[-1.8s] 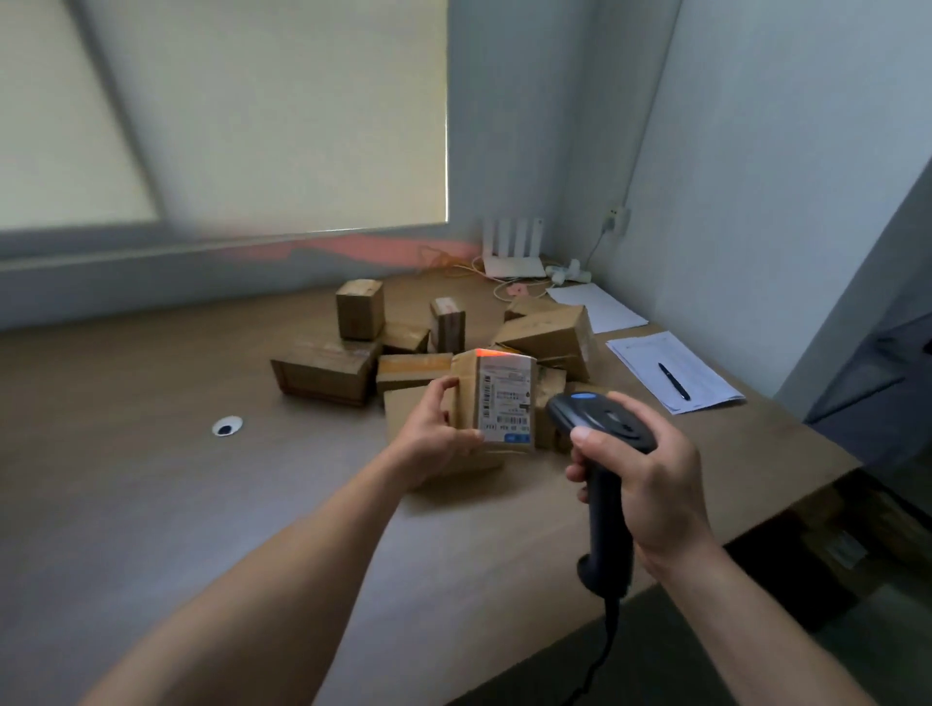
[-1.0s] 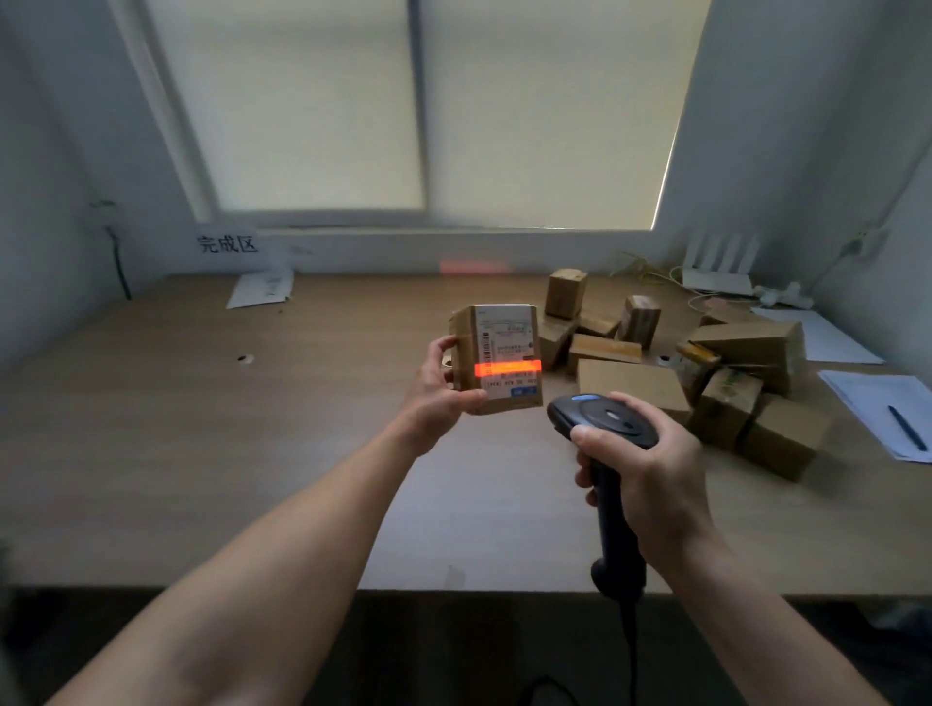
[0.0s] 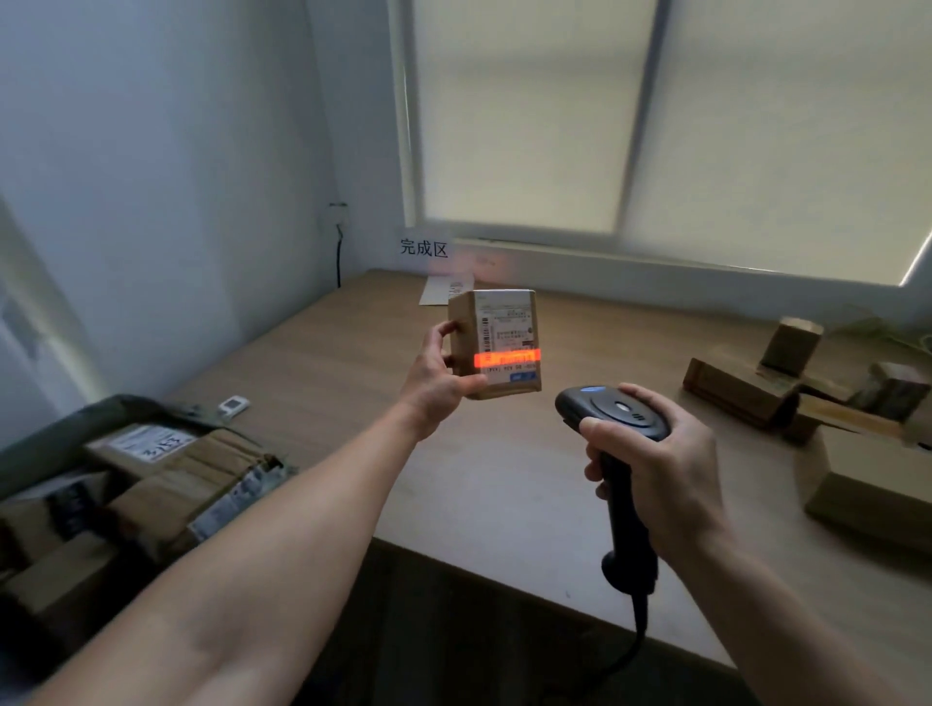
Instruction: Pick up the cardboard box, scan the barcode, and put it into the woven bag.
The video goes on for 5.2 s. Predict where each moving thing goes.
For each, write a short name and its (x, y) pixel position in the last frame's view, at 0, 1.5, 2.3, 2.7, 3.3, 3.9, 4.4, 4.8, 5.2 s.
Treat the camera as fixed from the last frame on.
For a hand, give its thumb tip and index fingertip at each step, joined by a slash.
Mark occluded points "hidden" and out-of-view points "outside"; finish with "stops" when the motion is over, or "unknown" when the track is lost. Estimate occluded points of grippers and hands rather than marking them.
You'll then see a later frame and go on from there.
black handheld barcode scanner: (620, 469) outside (216, 499) (662, 533) outside outside outside outside outside
small cardboard box with white and blue label: (495, 342) outside outside stops
left hand: (487, 383)/(463, 326) outside (99, 497)/(98, 497) (471, 459)/(462, 443) outside/(897, 497) outside outside outside outside
right hand: (574, 426)/(609, 388) outside (147, 499)/(224, 421) (621, 499)/(645, 435) outside outside outside outside outside

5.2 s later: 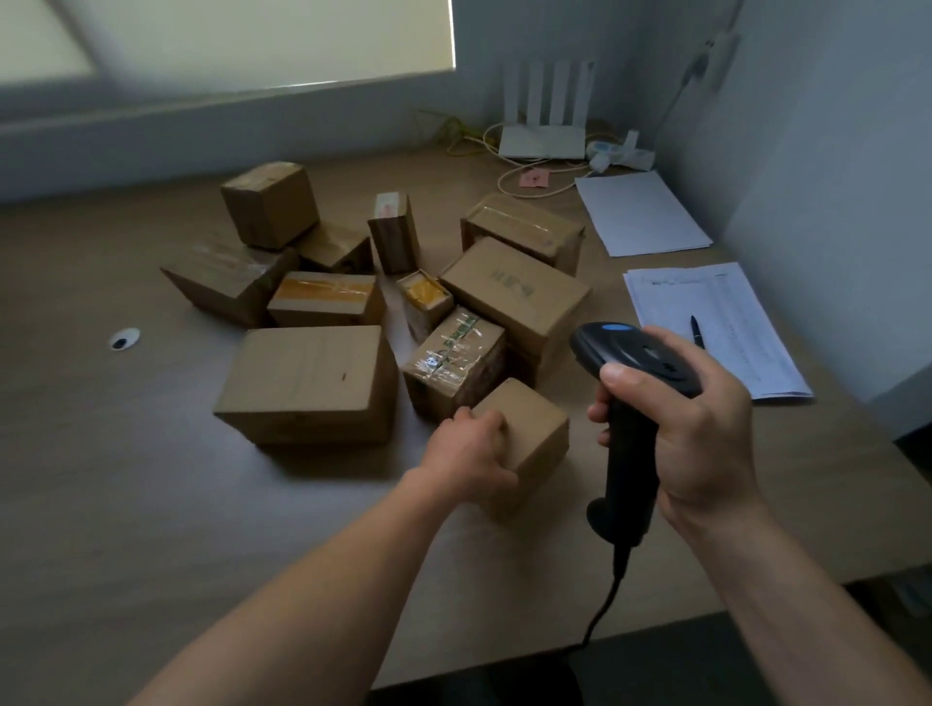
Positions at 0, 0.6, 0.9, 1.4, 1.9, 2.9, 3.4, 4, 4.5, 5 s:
black handheld barcode scanner: (633, 415) (432, 579) (474, 621) outside hidden hidden hidden hidden hidden hidden
taped cardboard box with scribbled white label: (520, 440) (427, 477) (416, 495) (244, 453) outside hidden hidden hidden hidden hidden
left hand: (515, 474)/(504, 422) (420, 525)/(397, 468) (393, 523)/(383, 461) (227, 540)/(187, 451) outside unknown
right hand: (602, 364)/(613, 333) (415, 513)/(425, 477) (437, 558)/(483, 484) outside/(268, 555) unknown

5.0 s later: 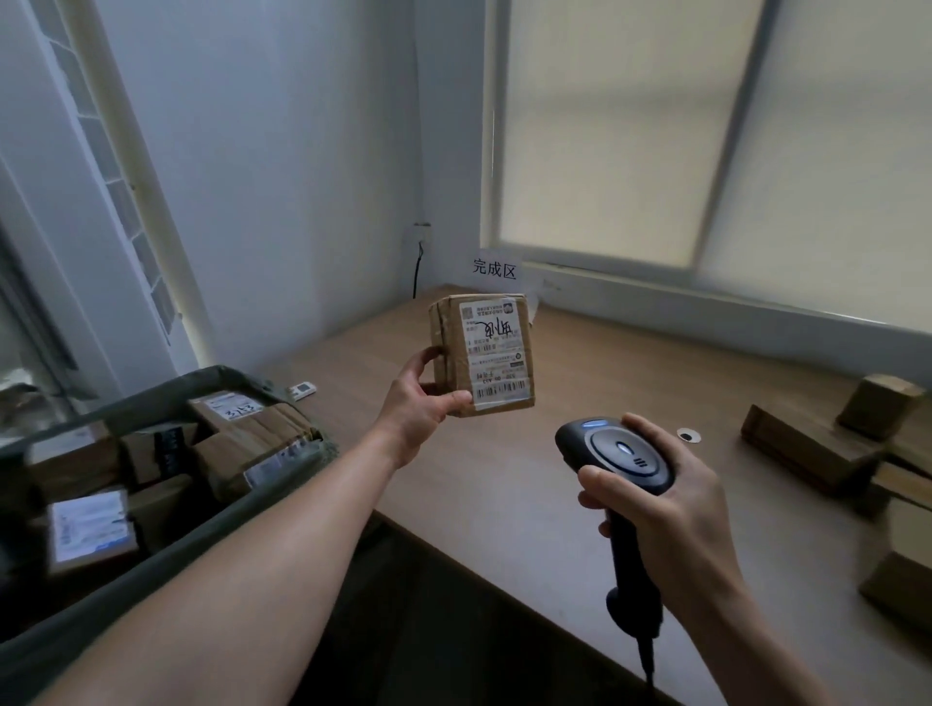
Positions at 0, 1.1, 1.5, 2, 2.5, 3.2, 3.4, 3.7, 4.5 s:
black handheld barcode scanner: (622, 505) (252, 457) (223, 452) (205, 453) (199, 461) (313, 487) (425, 528) (762, 699) outside
taped cardboard box with scribbled white label: (484, 354) (132, 461) (128, 481) (147, 513) (166, 526) (164, 534) (164, 536) (164, 536) hidden
left hand: (466, 399)/(454, 356) (114, 508)/(103, 454) (92, 520)/(118, 461) (122, 530)/(158, 485) (138, 554)/(169, 511) (285, 455)/(293, 442) (374, 468)/(377, 446) (570, 515)/(561, 483) outside
right hand: (579, 486)/(616, 410) (202, 446)/(267, 393) (179, 442)/(233, 392) (154, 442)/(232, 392) (141, 449)/(233, 400) (271, 465)/(348, 410) (381, 497)/(457, 435) (707, 641)/(782, 538) outside

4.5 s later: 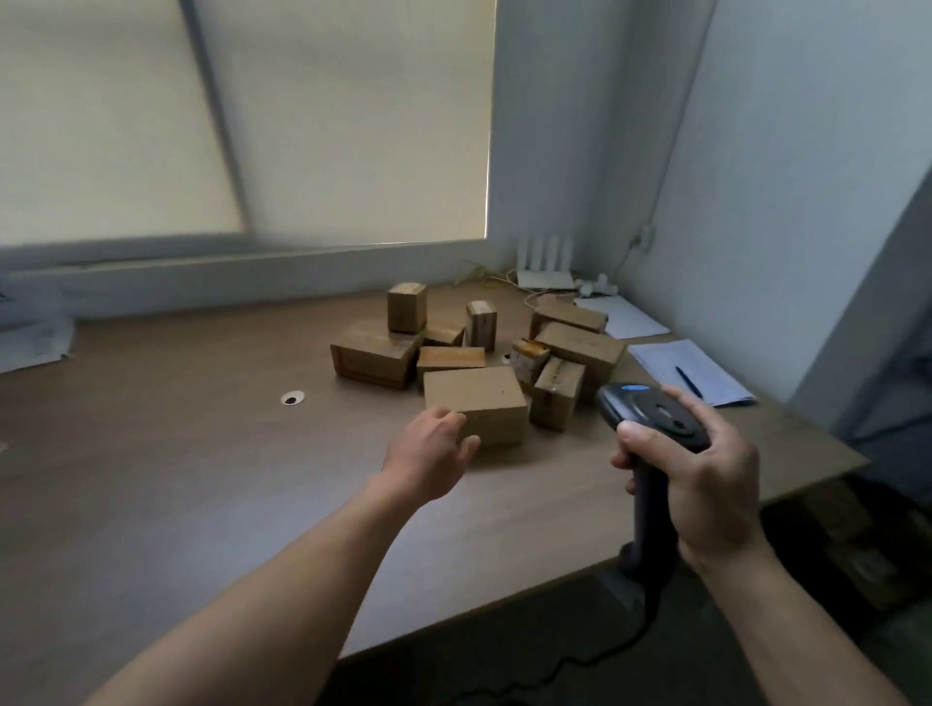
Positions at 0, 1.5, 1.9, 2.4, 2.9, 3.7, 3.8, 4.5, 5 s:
black handheld barcode scanner: (651, 466) (684, 345) (679, 362) (599, 404) (504, 450) (511, 446) (514, 449) (530, 480) (419, 480)
cardboard box with green-printed tape and label marked 2151: (558, 392) (571, 377) (589, 408) (497, 412) (373, 418) (344, 400) (341, 394) (324, 385) (234, 424)
left hand: (477, 434)/(465, 431) (580, 393)/(562, 380) (590, 432)/(578, 391) (491, 441)/(460, 388) (376, 455)/(327, 400) (345, 443)/(289, 387) (346, 437)/(289, 381) (332, 436)/(265, 378) (237, 478)/(161, 423)
right hand: (623, 424)/(653, 377) (666, 332)/(669, 322) (660, 349)/(666, 330) (575, 382)/(589, 346) (474, 430)/(480, 385) (479, 433)/(480, 379) (481, 435)/(481, 382) (498, 477)/(482, 407) (385, 488)/(381, 396)

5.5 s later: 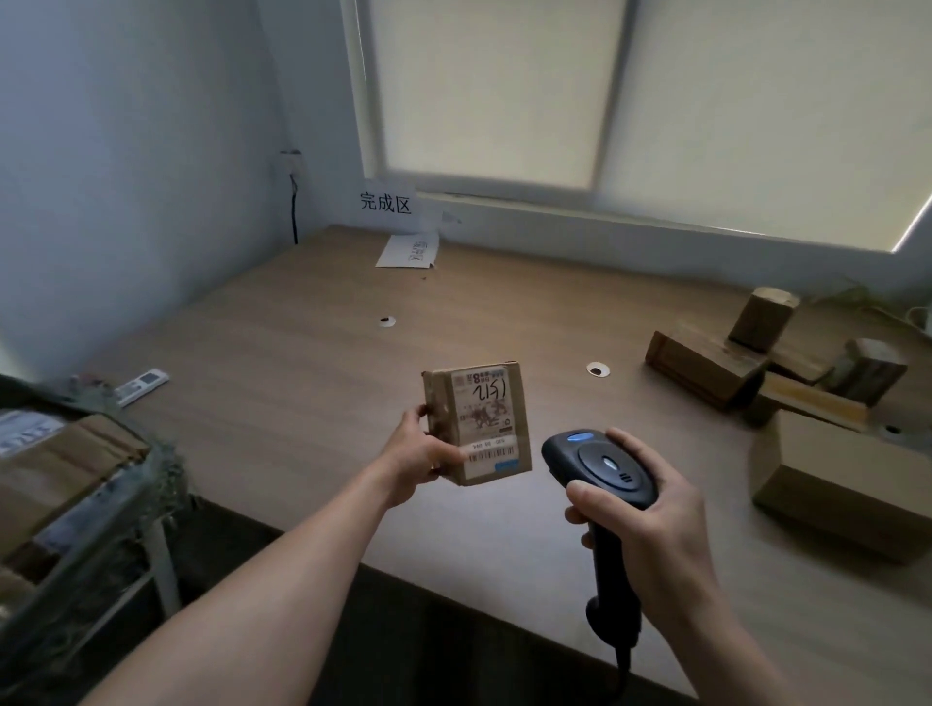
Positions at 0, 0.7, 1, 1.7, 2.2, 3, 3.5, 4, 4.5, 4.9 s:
black handheld barcode scanner: (606, 515) (516, 473) (508, 471) (480, 496) (385, 521) outside outside outside (0, 496) (341, 526)
cardboard box with green-printed tape and label marked 2151: (478, 422) (472, 420) (465, 401) (412, 385) (321, 390) outside outside outside outside outside
left hand: (468, 459)/(440, 410) (445, 440)/(434, 403) (441, 421)/(428, 387) (385, 415)/(368, 375) (284, 427)/(267, 389) outside outside outside outside (286, 409)/(290, 384)
right hand: (569, 498)/(598, 431) (482, 457)/(517, 414) (476, 453)/(508, 412) (435, 481)/(468, 423) (334, 517)/(369, 440) outside/(12, 387) outside outside outside/(61, 406) (281, 500)/(387, 420)

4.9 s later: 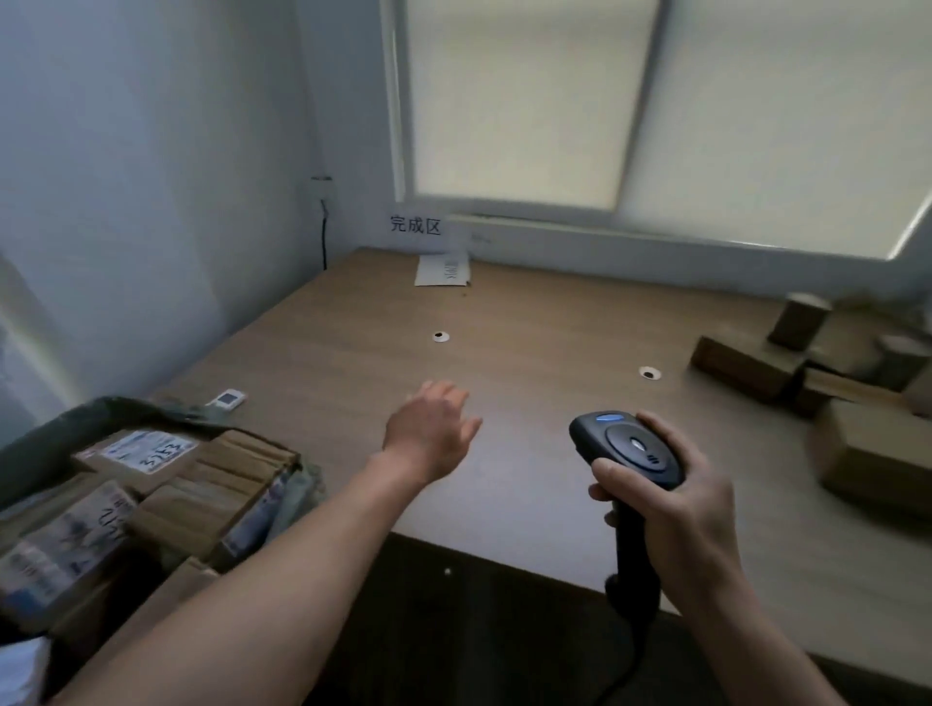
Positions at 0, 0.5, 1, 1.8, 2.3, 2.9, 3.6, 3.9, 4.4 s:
black handheld barcode scanner: (631, 495) outside outside outside outside outside outside outside (919, 493)
small slim cardboard box with orange tape: hidden outside outside outside outside outside (881, 423) (723, 482) (715, 490)
left hand: (476, 409)/(464, 388) (853, 467)/(816, 434) outside outside outside outside (881, 425)/(872, 393) (721, 483)/(711, 455) (704, 484)/(706, 466)
right hand: (591, 473)/(631, 408) outside outside outside outside outside outside (920, 462)/outside (881, 468)/(914, 442)

